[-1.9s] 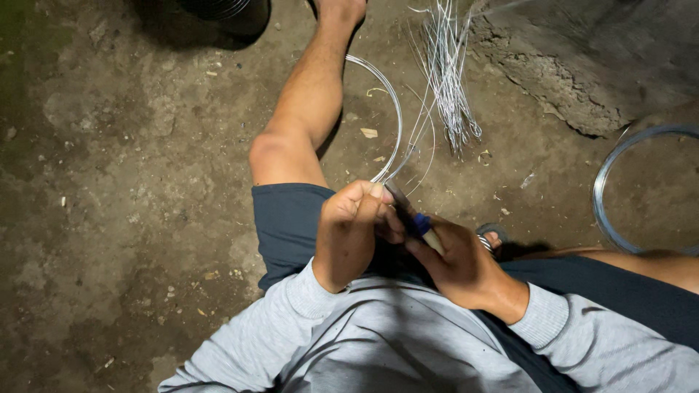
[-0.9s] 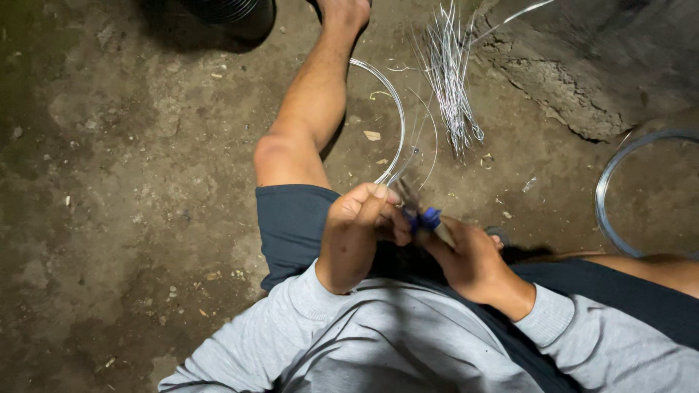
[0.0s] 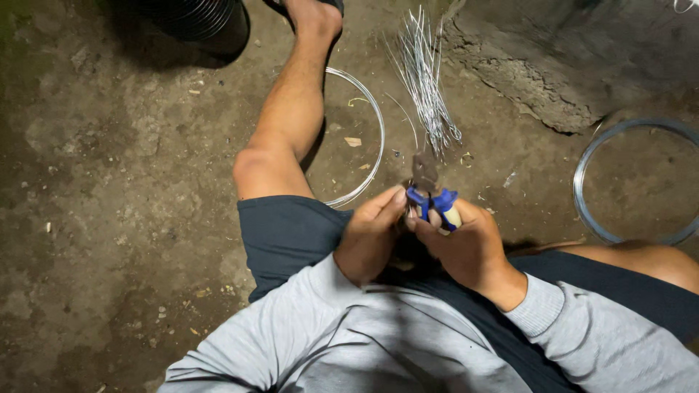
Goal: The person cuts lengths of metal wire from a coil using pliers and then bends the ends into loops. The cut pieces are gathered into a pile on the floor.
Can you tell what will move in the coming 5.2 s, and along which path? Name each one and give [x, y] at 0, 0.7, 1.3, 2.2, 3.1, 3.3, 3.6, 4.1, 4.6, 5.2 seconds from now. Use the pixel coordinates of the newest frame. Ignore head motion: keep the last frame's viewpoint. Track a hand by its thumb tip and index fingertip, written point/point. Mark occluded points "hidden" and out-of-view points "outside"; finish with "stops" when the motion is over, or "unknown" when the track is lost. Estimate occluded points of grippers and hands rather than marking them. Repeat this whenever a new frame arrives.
pliers with blue and cream handles: [430, 200] [414, 215] [394, 246] [428, 186] [451, 153] [450, 152] [450, 154] [448, 167] [486, 160] [501, 131]
twisted silver wire strands with a looped end: [428, 93] [358, 89] [288, 37] [312, 23] [359, 76] [359, 75] [362, 82] [366, 115] [340, 110] [409, 101]
left hand: [403, 198]/[421, 206] [361, 102]/[374, 100] [285, 30]/[300, 24] [323, 63]/[341, 62] [412, 138]/[419, 137] [415, 142]/[422, 141] [415, 143]/[420, 142] [392, 102]/[421, 104] [365, 91]/[399, 93] [432, 88]/[462, 113]
right hand: [413, 223]/[425, 222] [407, 229]/[406, 219] [400, 256]/[395, 237] [419, 200]/[424, 196] [445, 174]/[448, 165] [444, 173]/[447, 161] [444, 174]/[450, 163] [445, 185]/[456, 187] [483, 179]/[487, 177] [473, 149]/[493, 134]

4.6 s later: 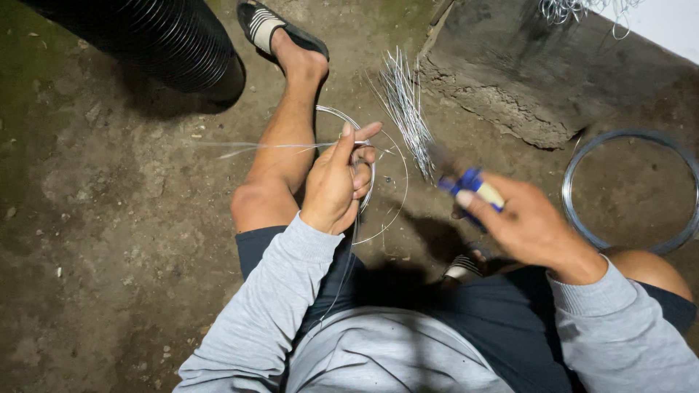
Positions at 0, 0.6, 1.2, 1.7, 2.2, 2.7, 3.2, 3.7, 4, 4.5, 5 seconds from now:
pliers with blue and cream handles: [463, 184] [472, 158] [440, 176] [510, 137] [495, 89] [479, 38] [429, 61] [435, 62] [435, 58] [439, 47] [425, 86]
twisted silver wire strands with a looped end: [328, 144] [388, 134] [312, 28] [305, 41] [320, 119] [411, 125] [399, 127] [394, 112] [402, 108] [399, 101] [326, 97]
left hand: [349, 127]/[381, 128] [408, 123]/[437, 143] [286, 15]/[321, 7] [296, 31]/[328, 24] [359, 113]/[378, 129] [406, 132]/[403, 155] [367, 152]/[385, 160] [387, 184]/[388, 152] [382, 202]/[395, 169] [368, 192]/[374, 175] [329, 184]/[324, 164]
right hand: [461, 202]/[465, 200] [449, 175]/[466, 161] [419, 197]/[431, 175] [484, 158]/[494, 135] outside [446, 83]/[466, 48] [394, 104]/[409, 85] [392, 102]/[408, 85] [399, 104]/[406, 88] [400, 85]/[412, 67] [407, 103]/[426, 99]

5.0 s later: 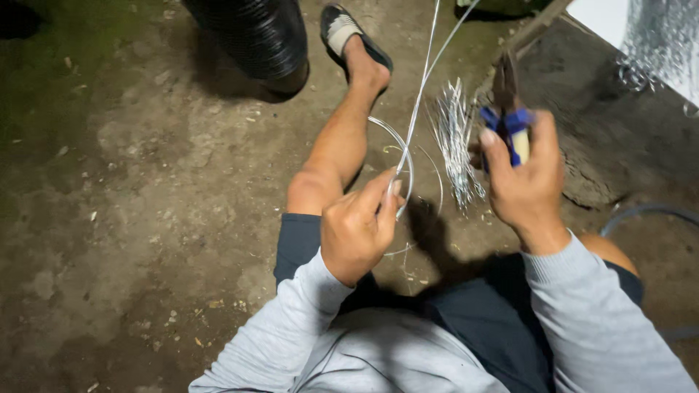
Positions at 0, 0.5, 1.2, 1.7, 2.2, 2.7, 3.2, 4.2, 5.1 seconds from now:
pliers with blue and cream handles: [507, 120] [456, 179] [442, 188] [444, 202] [441, 212] [439, 210] [437, 215] [439, 212] [442, 214]
twisted silver wire strands with a looped end: [416, 109] [419, 99] [416, 108] [443, 100] [457, 110] [425, 110] [441, 108] [443, 106] [451, 108]
left hand: [396, 190]/[396, 170] [402, 192]/[400, 172] [413, 199]/[411, 191] [388, 192]/[397, 166] [386, 200]/[396, 177] [404, 193]/[397, 168] [402, 195]/[398, 178] [397, 192]/[397, 171] [400, 186]/[403, 180]
right hand: [485, 132]/[503, 132] [458, 194]/[456, 170] [449, 196]/[459, 184] [433, 216]/[436, 211] [431, 230]/[435, 217] [431, 227]/[444, 225] [428, 238]/[440, 235] [428, 230]/[442, 227] [431, 231]/[443, 227]

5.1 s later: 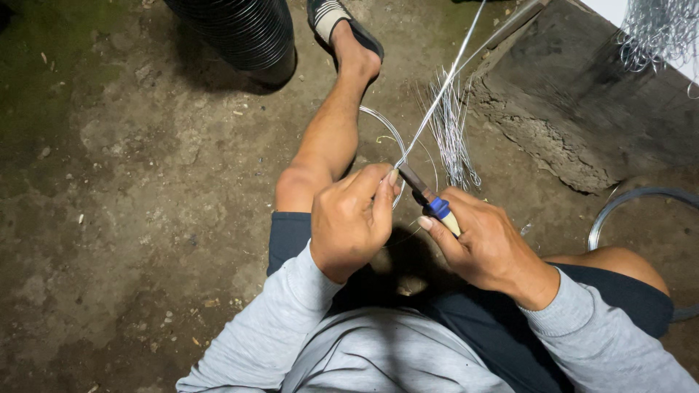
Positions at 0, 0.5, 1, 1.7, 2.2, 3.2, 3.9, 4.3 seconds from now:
pliers with blue and cream handles: [435, 206] [432, 210] [432, 211] [438, 214] [436, 215] [435, 212] [453, 186] [465, 182]
twisted silver wire strands with a looped end: [439, 96] [447, 100] [453, 104] [465, 114] [470, 114] [455, 113] [452, 111] [448, 91]
left hand: [389, 180]/[392, 173] [390, 180]/[401, 184] [389, 180]/[400, 191] [385, 182]/[400, 195] [384, 181]/[401, 195] [385, 181]/[399, 195] [389, 184]/[416, 182] [407, 181]/[420, 173]
right hand: [423, 223]/[436, 219] [417, 230]/[424, 219] [419, 229]/[422, 215] [426, 228]/[431, 214] [417, 231]/[421, 220] [420, 229]/[426, 216] [442, 199]/[443, 185] [454, 199]/[457, 186]

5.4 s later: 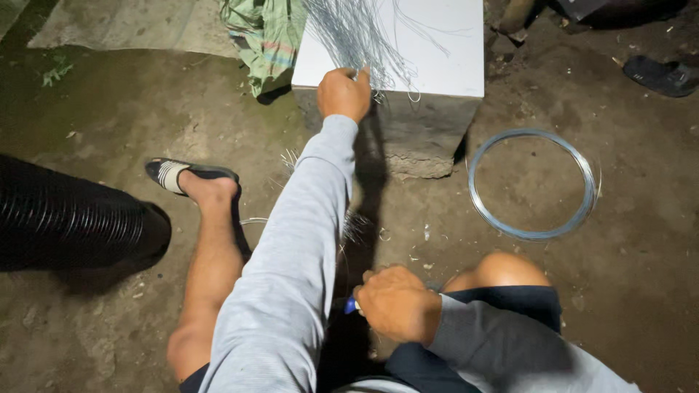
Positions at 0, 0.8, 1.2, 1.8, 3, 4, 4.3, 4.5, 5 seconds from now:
pliers with blue and cream handles: [353, 305] outside outside [400, 308] hidden [413, 329] stops
thin curved length of silver wire: [324, 288] [324, 288] [324, 288] [324, 288] [351, 288] [322, 288] [270, 334] [254, 333] [219, 367]
left hand: [365, 64]/[353, 68] [239, 345]/[203, 307] [232, 320]/[196, 298] [288, 325]/[274, 318] outside/[363, 384] [340, 315]/[331, 299] [323, 310]/[319, 290] [297, 301]/[299, 282] [289, 305]/[303, 286]
right hand: [369, 309]/[373, 307] outside outside [420, 320]/[420, 295] [356, 269]/[356, 268] [359, 278]/[354, 283] [343, 300]/[337, 306] [343, 294]/[335, 291] [325, 314]/[323, 314]

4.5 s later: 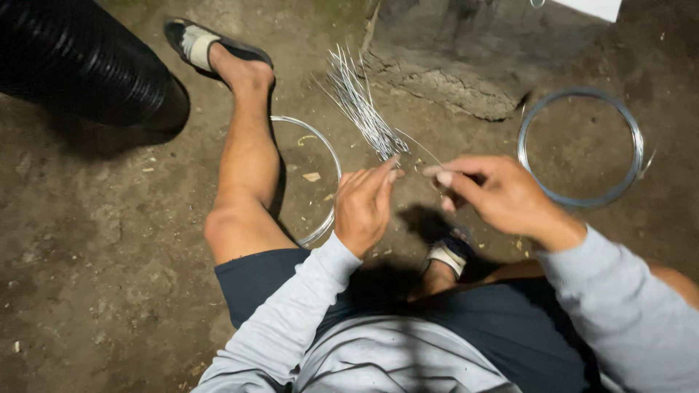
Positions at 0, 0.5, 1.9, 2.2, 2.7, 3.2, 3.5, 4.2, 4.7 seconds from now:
thin curved length of silver wire: [437, 164] [417, 178] [394, 191] [327, 154] [307, 174] [308, 176] [310, 175] [301, 176] [306, 177]
left hand: [392, 180]/[398, 161] [399, 176]/[410, 163] [385, 182]/[384, 160] [335, 164]/[331, 142] [244, 136]/[253, 110] [244, 134]/[247, 106] [241, 135]/[245, 114] [221, 140]/[235, 118] [223, 134]/[240, 110]
right hand: [445, 183]/[430, 180] [428, 196]/[418, 199] [414, 203]/[422, 196] [409, 218]/[420, 214] [418, 225]/[415, 235] [423, 223]/[421, 233] [423, 218]/[421, 226] [419, 213]/[412, 201] [415, 224]/[407, 224]

